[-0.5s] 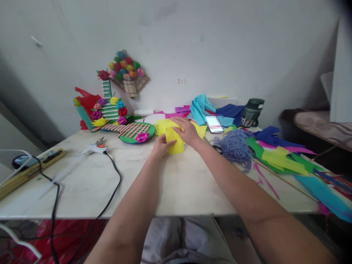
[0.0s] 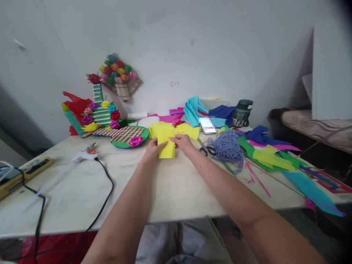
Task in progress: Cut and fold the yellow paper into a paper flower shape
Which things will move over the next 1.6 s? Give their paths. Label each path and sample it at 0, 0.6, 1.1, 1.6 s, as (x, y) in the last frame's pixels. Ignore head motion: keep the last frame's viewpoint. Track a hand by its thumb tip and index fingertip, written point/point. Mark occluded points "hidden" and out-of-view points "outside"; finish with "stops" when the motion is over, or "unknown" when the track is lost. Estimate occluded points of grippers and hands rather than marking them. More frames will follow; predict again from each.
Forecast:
right hand: (169, 137)/(175, 143) (173, 143)/(174, 145) (191, 139)/(190, 136) (195, 137)/(192, 138)

